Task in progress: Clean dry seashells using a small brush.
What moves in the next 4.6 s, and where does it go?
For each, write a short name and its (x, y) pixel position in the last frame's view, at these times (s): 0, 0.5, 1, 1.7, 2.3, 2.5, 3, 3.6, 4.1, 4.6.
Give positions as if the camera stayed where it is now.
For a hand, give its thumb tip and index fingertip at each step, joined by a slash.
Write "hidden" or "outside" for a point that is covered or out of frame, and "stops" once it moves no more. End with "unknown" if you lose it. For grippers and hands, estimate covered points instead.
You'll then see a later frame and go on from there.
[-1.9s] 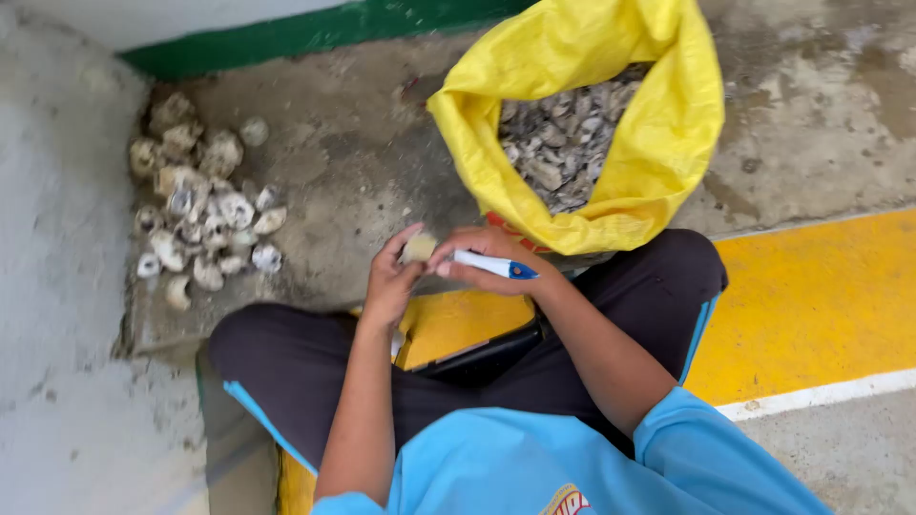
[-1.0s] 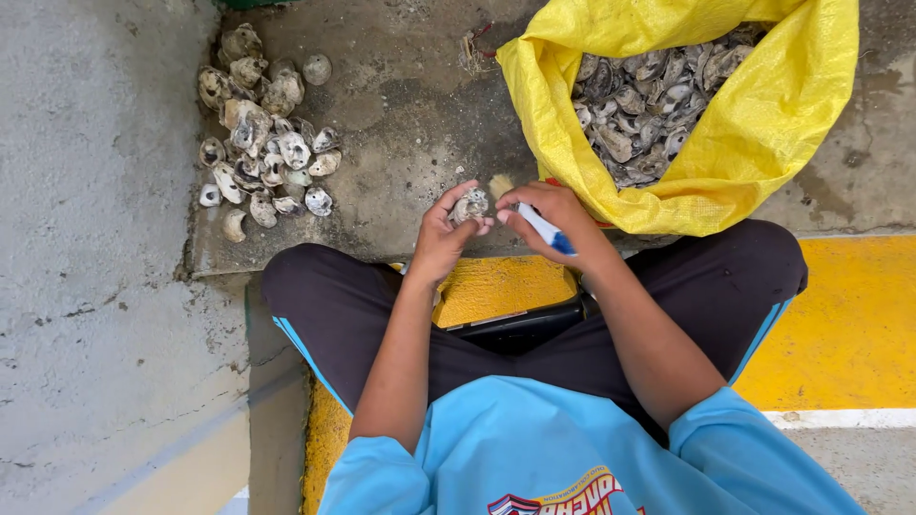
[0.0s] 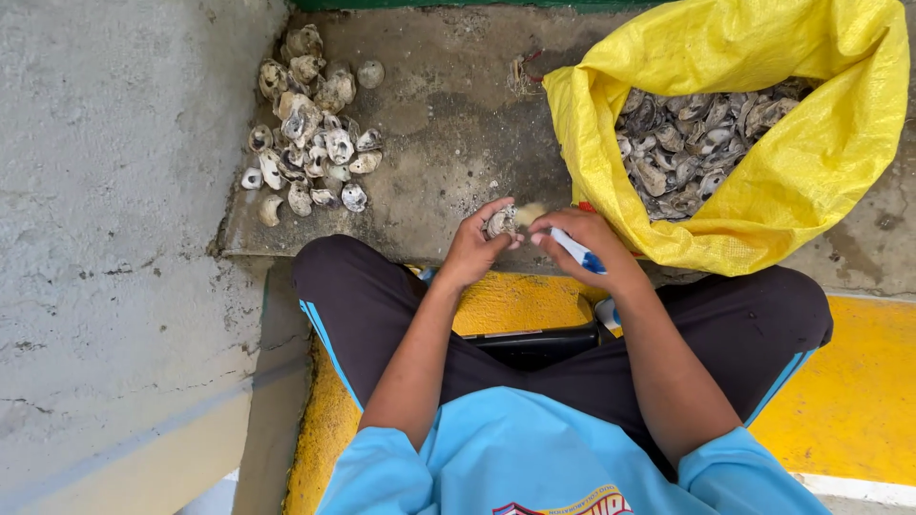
small paintbrush with white and blue handle: (561, 239) (558, 241) (561, 229) (538, 238) (544, 241) (548, 245) (549, 243) (560, 237) (553, 236) (552, 232)
small whitish oyster shell: (501, 223) (504, 219) (496, 213) (472, 217) (477, 223) (483, 219) (488, 220) (480, 219) (485, 222) (490, 216)
left hand: (511, 238)/(514, 201) (514, 236)/(516, 197) (504, 229)/(508, 192) (482, 235)/(482, 194) (482, 238)/(478, 200) (492, 234)/(491, 196) (492, 240)/(494, 199) (489, 232)/(488, 197) (493, 238)/(494, 199) (498, 229)/(498, 194)
right hand: (539, 242)/(531, 234) (527, 250)/(519, 241) (534, 233)/(531, 222) (514, 245)/(508, 236) (526, 250)/(518, 243) (529, 250)/(518, 241) (527, 252)/(519, 244) (529, 250)/(520, 245) (522, 242)/(518, 236) (526, 240)/(522, 235)

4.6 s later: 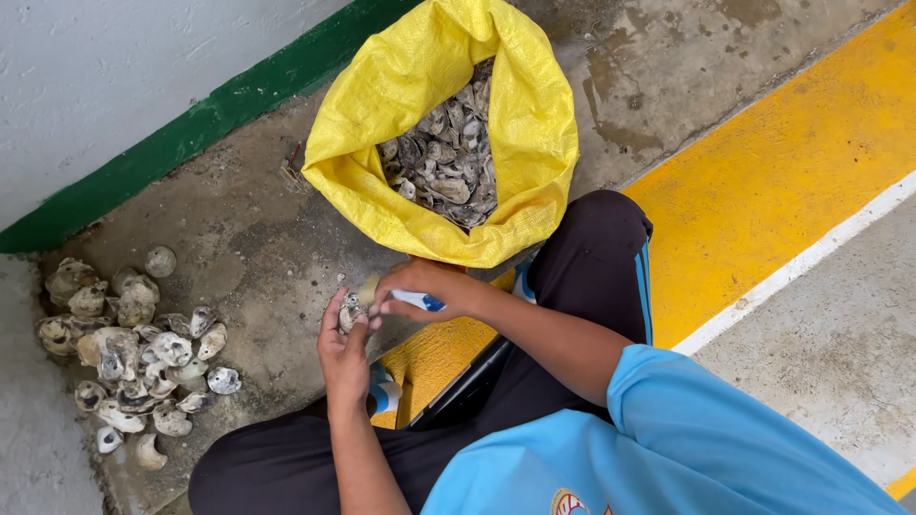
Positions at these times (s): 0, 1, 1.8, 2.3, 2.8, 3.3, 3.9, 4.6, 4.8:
small paintbrush with white and blue handle: (402, 296) (408, 303) (418, 293) (425, 281) (415, 305) (407, 284) (399, 304) stops
small whitish oyster shell: (352, 312) (362, 314) hidden hidden (375, 291) (365, 296) (359, 297) stops
left hand: (365, 319)/(347, 289) (346, 310)/(353, 286) (337, 308)/(370, 282) (350, 299)/(373, 273) (358, 295)/(368, 273) (378, 297)/(362, 273) (376, 307)/(350, 276) (374, 310)/(317, 281) (373, 309)/(319, 279)
right hand: (385, 319)/(381, 315) (384, 324)/(380, 319) (391, 319)/(383, 319) (402, 303)/(391, 303) (389, 325)/(382, 322) (387, 297)/(379, 288) (379, 325)/(372, 319) (381, 320)/(375, 315) (373, 319)/(367, 311)

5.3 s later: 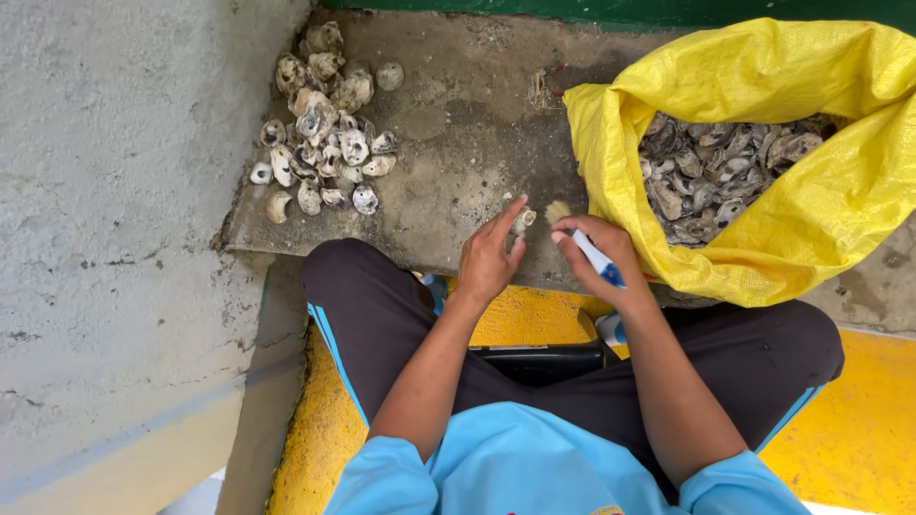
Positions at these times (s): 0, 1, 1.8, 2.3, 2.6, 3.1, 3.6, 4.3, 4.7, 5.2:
small paintbrush with white and blue handle: (585, 246) (583, 253) (557, 261) (560, 250) (563, 251) (555, 258) (554, 258) (578, 253) (559, 258) (573, 260)
left hand: (522, 241)/(520, 194) (532, 249)/(516, 210) (532, 247)/(524, 195) (527, 247)/(523, 197) (525, 241)/(525, 196) (523, 244)/(522, 196) (501, 214)/(510, 207) stops
right hand: (559, 239)/(555, 227) (548, 247)/(547, 239) (535, 252)/(540, 230) (538, 260)/(534, 238) (538, 253)/(534, 230) (533, 255)/(528, 234) (525, 256)/(528, 228) (550, 240)/(564, 218) (532, 260)/(535, 234) (541, 253)/(535, 232)

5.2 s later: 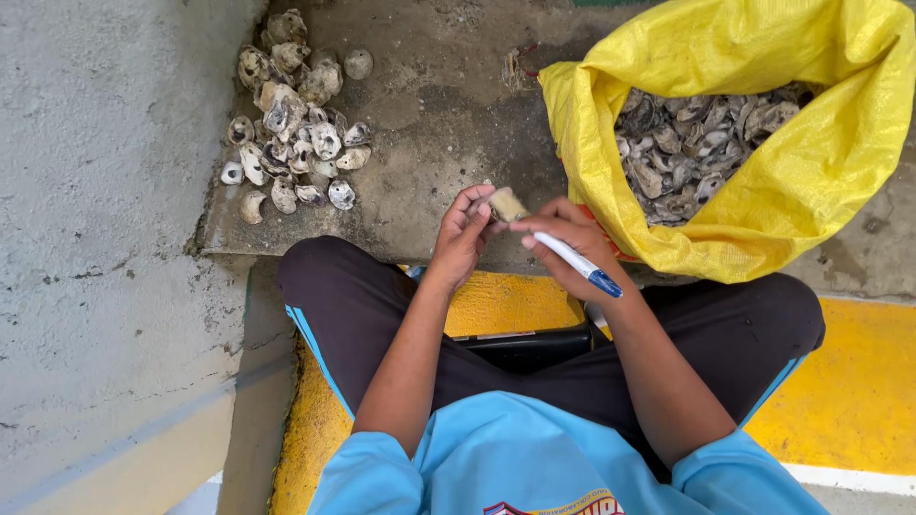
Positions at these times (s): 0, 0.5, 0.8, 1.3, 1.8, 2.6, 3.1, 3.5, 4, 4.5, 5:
small paintbrush with white and blue handle: (554, 243) (560, 232) (564, 224) (540, 231) (558, 233) (545, 227) (566, 224) (571, 212) (568, 213) (550, 229) (566, 226)
small whitish oyster shell: (495, 209) (500, 205) (500, 205) (498, 207) (484, 194) (479, 201) (520, 248) (510, 245) (506, 242) (501, 262) (500, 260)
left hand: (484, 202)/(492, 188) (477, 200)/(495, 190) (476, 197)/(496, 187) (476, 205)/(494, 194) (464, 194)/(472, 175) (453, 195)/(465, 172) (511, 240)/(512, 185) (501, 239)/(510, 186) (494, 237)/(510, 187) (490, 253)/(513, 186) (485, 248)/(509, 189)
right hand: (521, 238)/(513, 218) (526, 230)/(520, 215) (530, 216)/(528, 204) (515, 241)/(507, 227) (525, 224)/(521, 214) (519, 231)/(513, 216) (538, 224)/(531, 216) (545, 201)/(540, 189) (539, 213)/(535, 200) (514, 244)/(507, 233) (529, 216)/(526, 207)

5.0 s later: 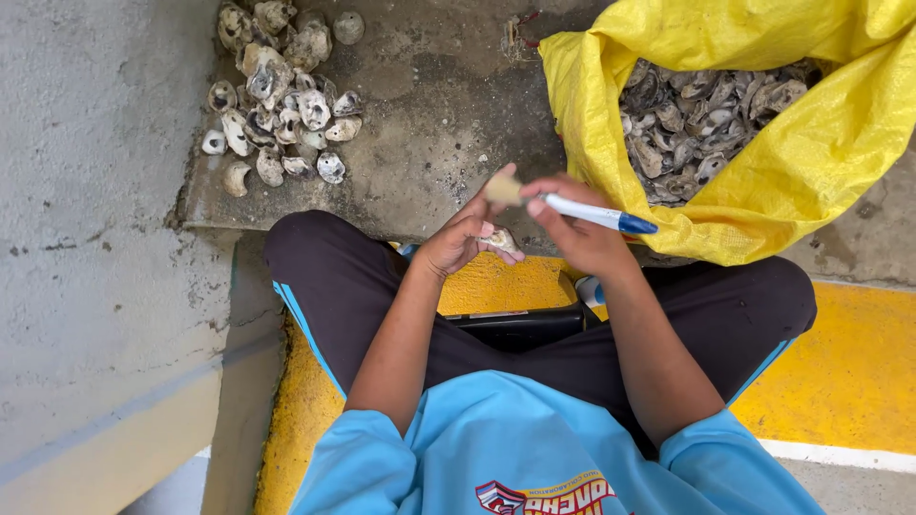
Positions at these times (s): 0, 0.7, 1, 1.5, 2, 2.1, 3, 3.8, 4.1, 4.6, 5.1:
small paintbrush with white and blue handle: (571, 207) (557, 209) (571, 205) (527, 223) (554, 215) (522, 214) (550, 206) (550, 203) (552, 198) (572, 197) (547, 215)
small whitish oyster shell: (499, 240) (505, 237) (494, 210) (480, 187) (480, 187) (482, 182) (483, 190) stops
left hand: (486, 228)/(511, 167) (499, 233)/(512, 160) (487, 188)/(492, 154) (458, 171)/(480, 152) (453, 167)/(469, 148) (458, 169)/(473, 149) (500, 189)/(497, 150) (495, 180)/(501, 154) (493, 180)/(501, 155) (499, 185)/(501, 155) (502, 189)/(503, 158)
right hand: (533, 195)/(530, 186) (527, 215)/(518, 207) (533, 200)/(533, 188) (500, 226)/(496, 213) (517, 203)/(515, 189) (502, 209)/(497, 192) (519, 195)/(515, 181) (516, 201)/(514, 185) (518, 201)/(514, 184) (537, 190)/(530, 175) (515, 212)/(512, 197)

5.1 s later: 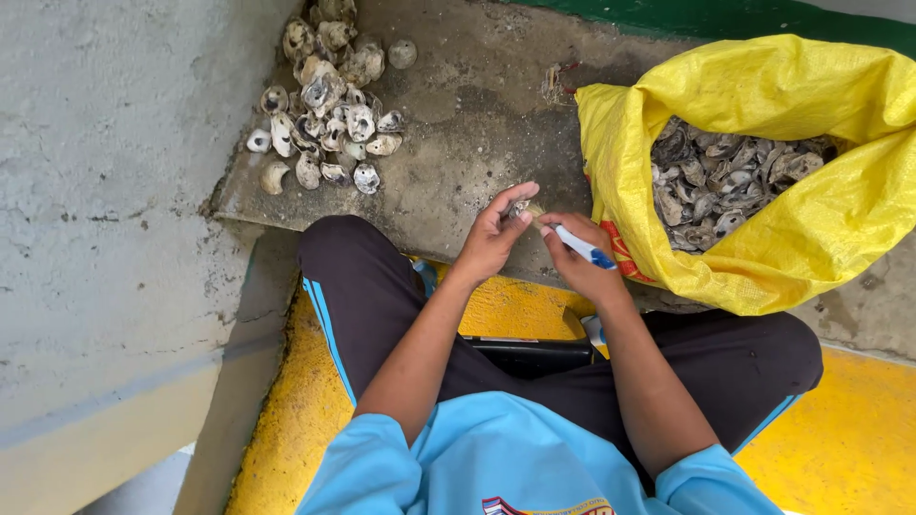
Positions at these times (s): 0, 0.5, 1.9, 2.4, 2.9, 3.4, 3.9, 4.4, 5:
small paintbrush with white and blue handle: (571, 240) (588, 235) (575, 235) (584, 229) (588, 223) (597, 228) (588, 233) (588, 232) (581, 239)
left hand: (530, 213)/(533, 184) (524, 208)/(531, 178) (524, 205)/(529, 175) (526, 208)/(534, 179) (534, 214)/(540, 183) (527, 210)/(533, 179) (520, 205)/(528, 175) (513, 196)/(524, 175) (522, 204)/(534, 183)
right hand: (541, 234)/(539, 220) (560, 224)/(555, 215) (543, 233)/(539, 218) (555, 220)/(552, 210) (559, 212)/(554, 205) (567, 215)/(557, 210) (552, 218)/(548, 208) (547, 219)/(542, 211) (546, 234)/(540, 223)

